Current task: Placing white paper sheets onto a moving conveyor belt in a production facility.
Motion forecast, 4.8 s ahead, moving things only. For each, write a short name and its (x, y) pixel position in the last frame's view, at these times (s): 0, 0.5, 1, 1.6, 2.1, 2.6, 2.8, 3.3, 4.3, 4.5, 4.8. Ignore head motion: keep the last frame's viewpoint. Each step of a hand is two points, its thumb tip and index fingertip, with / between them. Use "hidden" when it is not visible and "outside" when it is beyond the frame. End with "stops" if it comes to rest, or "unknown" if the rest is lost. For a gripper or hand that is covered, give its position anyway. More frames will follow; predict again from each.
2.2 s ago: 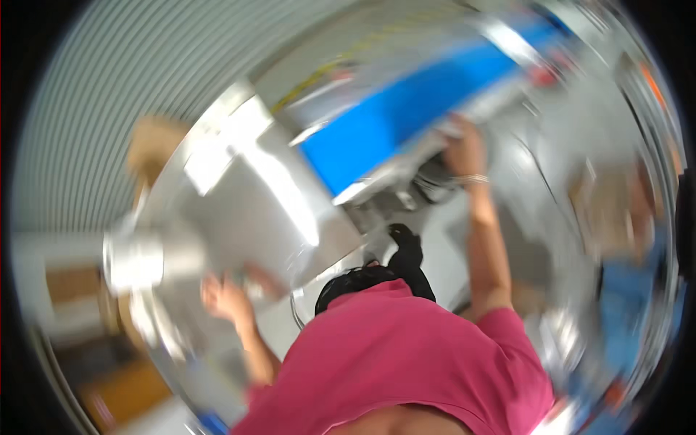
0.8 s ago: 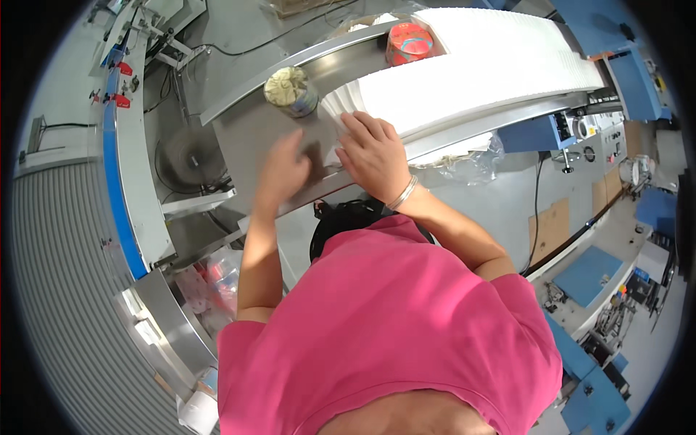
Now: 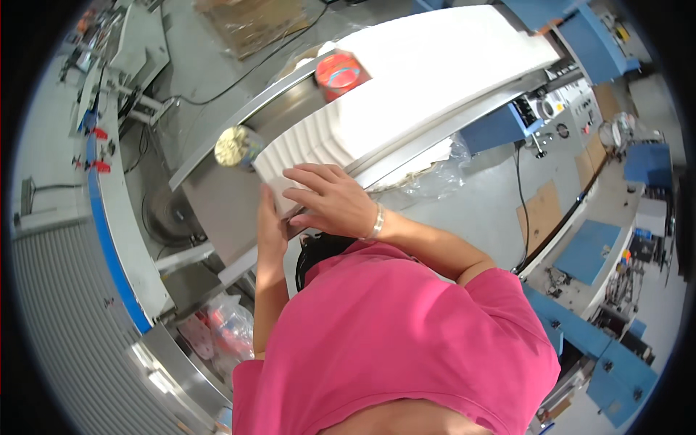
long stack of white paper sheets: (364, 125) (378, 113) (380, 107) (368, 115) (345, 133) (297, 168) (286, 176) (281, 178) (189, 388) (199, 394) (201, 400)
left hand: (266, 187)/(285, 180) (278, 168)/(275, 164) (278, 169)/(264, 156) (272, 171)/(283, 163) (270, 183)/(262, 171) (196, 233)/(205, 223) (212, 224)/(216, 217) (227, 231)/(228, 219) (229, 410)/(239, 404) (232, 407)/(248, 398) (229, 404)/(251, 394)
right hand: (300, 216)/(295, 190) (477, 97)/(492, 86) (476, 100)/(481, 84) (460, 84)/(467, 95) (435, 102)/(447, 80) (386, 88)/(392, 98) (352, 133)/(359, 123) (362, 144)/(361, 123) (158, 343)/(159, 343) (168, 374)/(174, 360) (183, 397)/(184, 386)

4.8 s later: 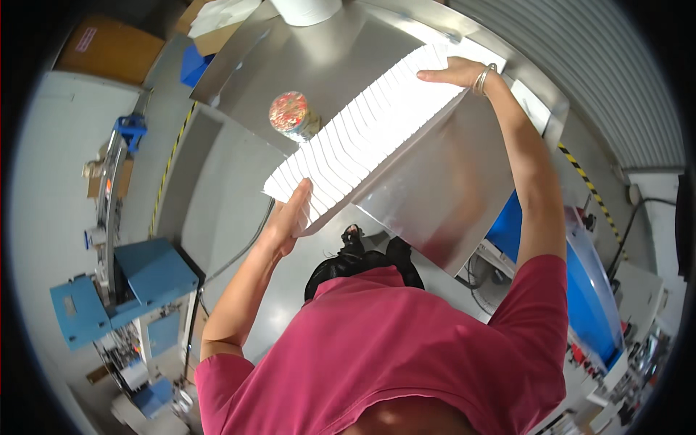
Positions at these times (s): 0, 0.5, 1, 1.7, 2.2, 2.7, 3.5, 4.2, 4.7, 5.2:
long stack of white paper sheets: (364, 133) (373, 134) (409, 169) (409, 198) (368, 150) (386, 163) (411, 177) (469, 156) hidden hidden
left hand: (304, 183)/(298, 184) (331, 201)/(347, 206) (389, 243)/(435, 249) (436, 257)/(461, 263) (387, 216)/(427, 216) (420, 266)/(418, 292) (468, 200)/(472, 176) (494, 127)/(506, 134) (511, 126)/(524, 122) (495, 104)/(497, 92)
right hand: (420, 79)/(434, 74) (374, 52)/(389, 23) (336, 97)/(331, 60) (312, 164)/(293, 126) (462, 134)/(466, 113) (420, 254)/(468, 213) (435, 315)/(468, 318) (328, 417)/outside (297, 423)/outside outside

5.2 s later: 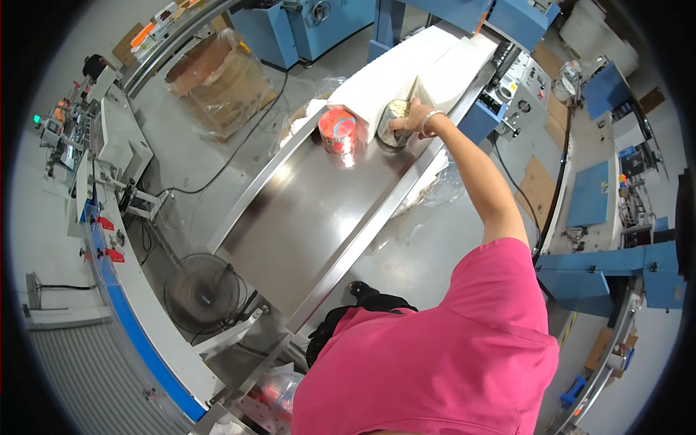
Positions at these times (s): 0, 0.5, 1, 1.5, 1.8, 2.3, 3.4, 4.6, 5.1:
can with pale yellow top: (395, 123) (411, 111) (342, 208) hidden hidden hidden hidden hidden hidden
white paper sheet bundle: hidden hidden hidden hidden outside outside (153, 363) (113, 415) (113, 415)
white paper sheet bundle: hidden hidden hidden hidden hidden hidden hidden (183, 392) (138, 378)
left hand: outside outside (234, 434)/(228, 434) (224, 434)/outside (223, 433)/outside outside outside stops
right hand: (390, 128)/(415, 111) (403, 118)/(427, 100) (205, 242)/(193, 222) (222, 426)/(219, 422) (222, 422)/(217, 421) (220, 424)/(217, 429) (144, 344)/(136, 346) (179, 380)/(172, 376) (214, 424)/(209, 432)

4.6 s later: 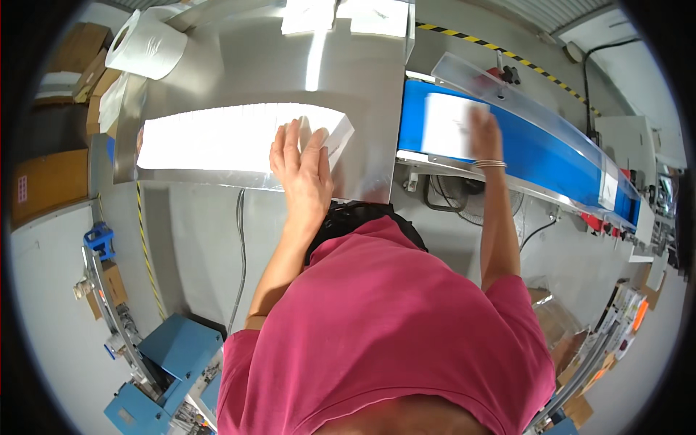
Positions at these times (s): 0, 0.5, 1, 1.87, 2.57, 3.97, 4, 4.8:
long stack of white paper sheets: (239, 138) (237, 139) (233, 138) (229, 138) (222, 138) (212, 142) (214, 141) (205, 139)
white paper sheet bundle: (451, 126) (538, 151) (538, 151) (538, 151) hidden hidden hidden hidden
white paper sheet bundle: hidden (339, 142) (465, 117) (572, 165) (572, 165) hidden hidden hidden
white paper sheet bundle: hidden hidden hidden (493, 127) (567, 162) hidden hidden hidden
white paper sheet bundle: hidden hidden hidden hidden (463, 117) (616, 191) (616, 191) hidden
white paper sheet bundle: hidden hidden hidden hidden hidden (376, 106) (397, 105) (547, 164)
left hand: (321, 152)/(319, 131) (319, 154)/(323, 137) (309, 149)/(311, 132) (299, 151)/(304, 132) (290, 148)/(293, 128) (264, 150)/(255, 126) (264, 150)/(257, 127) (279, 145)/(265, 128)
right hand: (464, 119)/(477, 114) (376, 132)/(375, 100) (476, 108)/(490, 112) (430, 108)/(444, 83) (460, 101)/(482, 88) (406, 98)/(415, 100) (421, 98)/(433, 101) (324, 135)/(317, 114)

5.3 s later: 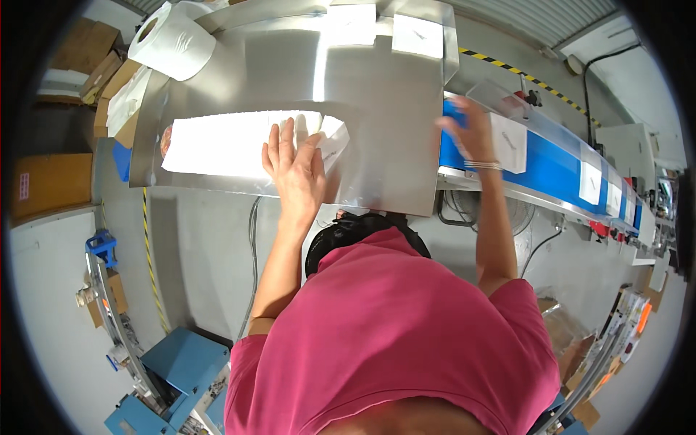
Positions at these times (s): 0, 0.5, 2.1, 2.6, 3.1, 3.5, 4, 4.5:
long stack of white paper sheets: (250, 144) (245, 145) (233, 146) (228, 143) (229, 143) (222, 142) (223, 143) (216, 142)
white paper sheet bundle: (335, 139) (423, 130) (606, 198) (606, 198) (606, 198) hidden hidden hidden
white paper sheet bundle: hidden hidden (362, 134) (574, 184) stops
white paper sheet bundle: hidden hidden hidden (254, 142) (458, 123) (582, 167) stops
white paper sheet bundle: hidden hidden hidden hidden hidden (244, 146) (459, 119) (584, 168)
left hand: (312, 154)/(316, 137) (294, 150)/(291, 131) (278, 152)/(269, 132) (287, 158)/(291, 143) (269, 149)/(267, 131) (279, 154)/(283, 136) (257, 150)/(254, 131) (267, 155)/(264, 136)
right hand: (443, 124)/(457, 100) (429, 120)/(442, 121) (382, 123)/(392, 109) (336, 142)/(328, 110) (476, 118)/(487, 121) (311, 146)/(302, 118) (480, 117)/(498, 118) (294, 150)/(285, 125)

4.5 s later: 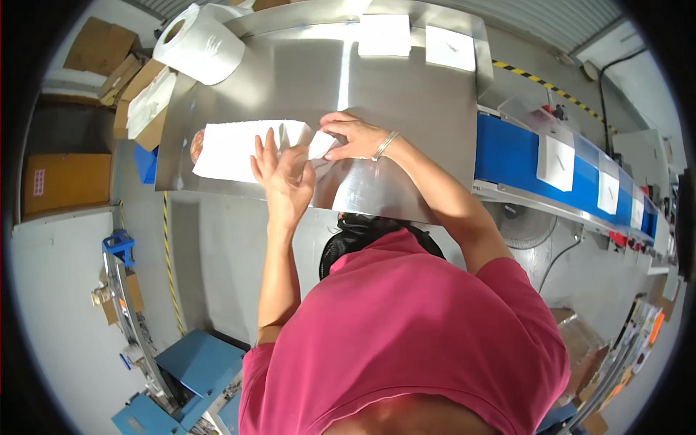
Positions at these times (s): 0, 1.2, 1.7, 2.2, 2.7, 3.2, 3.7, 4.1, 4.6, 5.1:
long stack of white paper sheets: (250, 150) (248, 152) (240, 152) (246, 149) (235, 150) (241, 151) (236, 151) (229, 149) (237, 150) (228, 147)
white paper sheet bundle: (322, 147) (580, 166) (580, 166) (580, 166) (580, 166) hidden hidden hidden hidden hidden
white paper sheet bundle: hidden (366, 134) (587, 173) (587, 173) (587, 173) (587, 173) (587, 173) hidden hidden hidden
white paper sheet bundle: hidden hidden (252, 140) (445, 129) (521, 138) (521, 138) (521, 138) (521, 138) (521, 138) hidden
white paper sheet bundle: hidden hidden hidden hidden (210, 132) (475, 133) (490, 125) stops
white paper sheet bundle: hidden hidden hidden hidden hidden hidden (269, 145) (275, 144) (499, 134) (507, 139)
left hand: (302, 164)/(300, 146) (276, 158)/(271, 137) (286, 163)/(290, 144) (267, 157)/(265, 140) (282, 164)/(283, 145) (260, 159)/(257, 141) (263, 162)/(266, 146) (265, 156)/(251, 143) (250, 158)/(250, 143) (255, 154)/(240, 138)
right hand: (328, 160)/(318, 134) (407, 129)/(409, 121) (354, 145)/(348, 114) (472, 137)/(470, 124) (310, 155)/(298, 129) (490, 130)/(498, 119) (300, 148)/(290, 119) (303, 149)/(303, 132) (500, 124)/(525, 122) (296, 148)/(298, 133)

